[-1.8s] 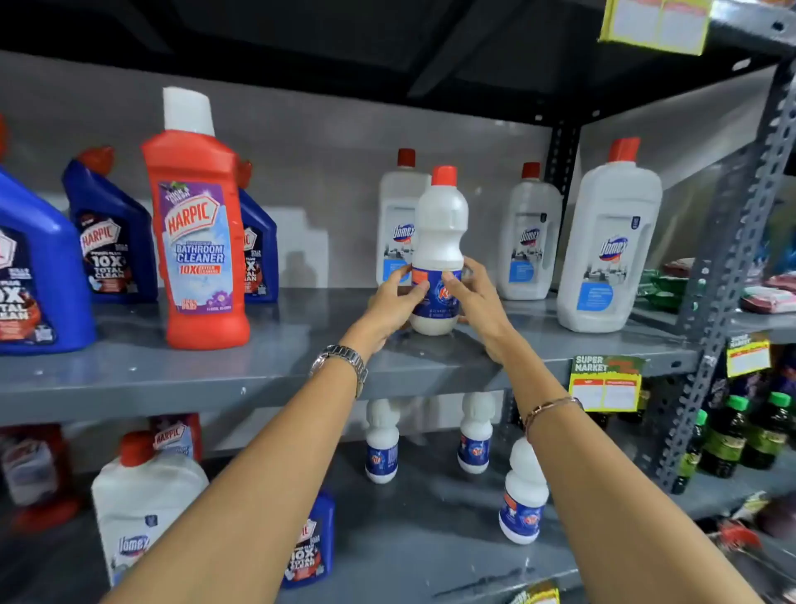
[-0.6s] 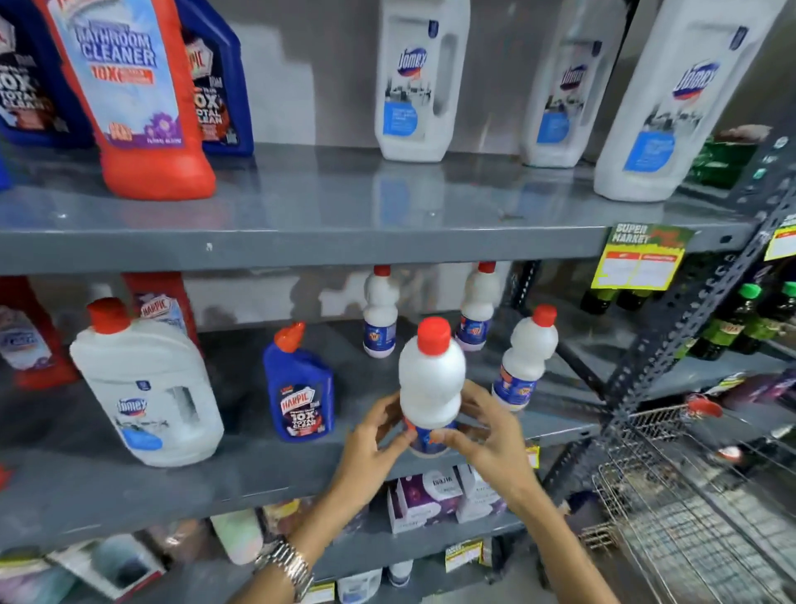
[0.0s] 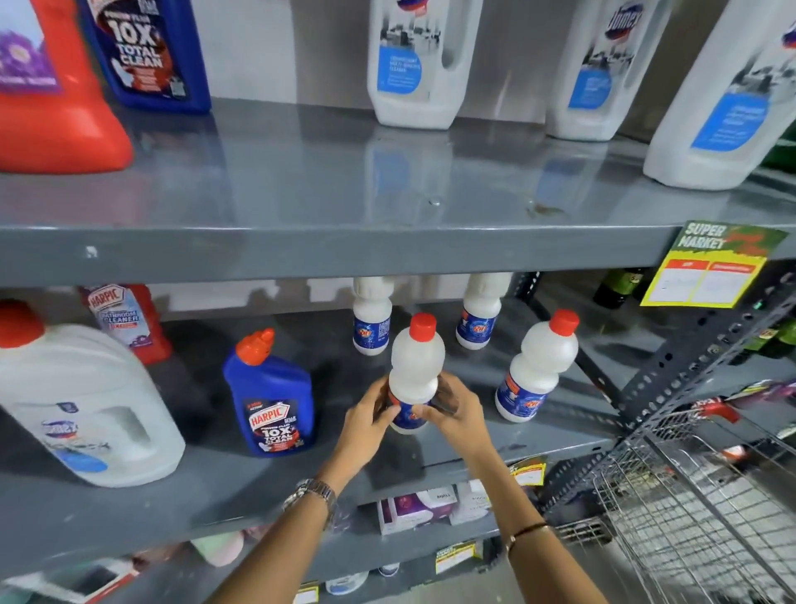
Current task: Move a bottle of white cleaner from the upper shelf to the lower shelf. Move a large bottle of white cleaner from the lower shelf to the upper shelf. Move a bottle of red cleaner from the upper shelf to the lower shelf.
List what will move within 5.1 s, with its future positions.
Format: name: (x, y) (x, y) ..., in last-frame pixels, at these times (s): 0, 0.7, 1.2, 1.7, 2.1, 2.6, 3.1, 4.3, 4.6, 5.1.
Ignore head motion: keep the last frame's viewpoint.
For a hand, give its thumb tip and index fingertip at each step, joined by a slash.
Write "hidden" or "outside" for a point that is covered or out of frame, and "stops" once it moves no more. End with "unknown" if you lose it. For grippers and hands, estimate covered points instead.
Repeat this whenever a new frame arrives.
large white Domex bottle: (80, 400) (80, 400) (80, 400) (84, 404) (81, 422) (36, 487) hidden outside outside outside
red Harpic bathroom cleaner bottle: (40, 65) (40, 65) (40, 65) (40, 65) (40, 65) (40, 65) (40, 65) (40, 65) (40, 65) outside
left hand: (398, 407)/(392, 374) (380, 422)/(367, 378) (88, 440)/(48, 438) (69, 419)/(28, 380) (61, 440)/(3, 398) outside unknown
right hand: (414, 411)/(425, 376) (418, 414)/(450, 381) (185, 437)/(196, 396) (76, 405)/(119, 349) (90, 424)/(121, 366) (35, 486)/(105, 349) unknown

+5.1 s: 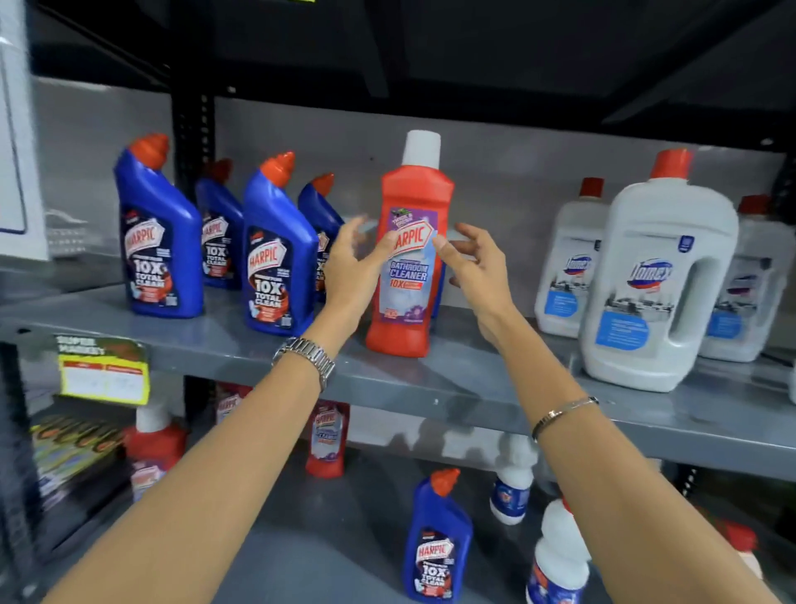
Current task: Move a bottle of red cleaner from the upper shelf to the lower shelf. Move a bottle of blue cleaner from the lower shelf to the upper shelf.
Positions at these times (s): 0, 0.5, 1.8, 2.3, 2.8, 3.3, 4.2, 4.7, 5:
red Harpic bathroom cleaner bottle: (409, 252) (399, 245) (292, 496) (291, 499) (301, 503) stops
blue Harpic toilet cleaner bottle: (437, 539) (437, 539) (437, 539) (437, 539) (437, 539) (434, 535) (437, 471) (437, 245) (417, 267)
left hand: (397, 233)/(371, 217) (379, 240)/(373, 220) (279, 511)/(278, 484) (272, 516)/(268, 489) (379, 541)/(380, 517) (427, 531)/(413, 496) (418, 458)/(406, 399) (424, 208)/(408, 173) (405, 239)/(395, 206)
right hand: (438, 238)/(453, 226) (417, 244)/(433, 231) (309, 511)/(319, 491) (310, 517)/(326, 490) (425, 531)/(436, 510) (454, 547)/(464, 519) (466, 480)/(484, 435) (462, 228)/(472, 218) (434, 253)/(448, 243)

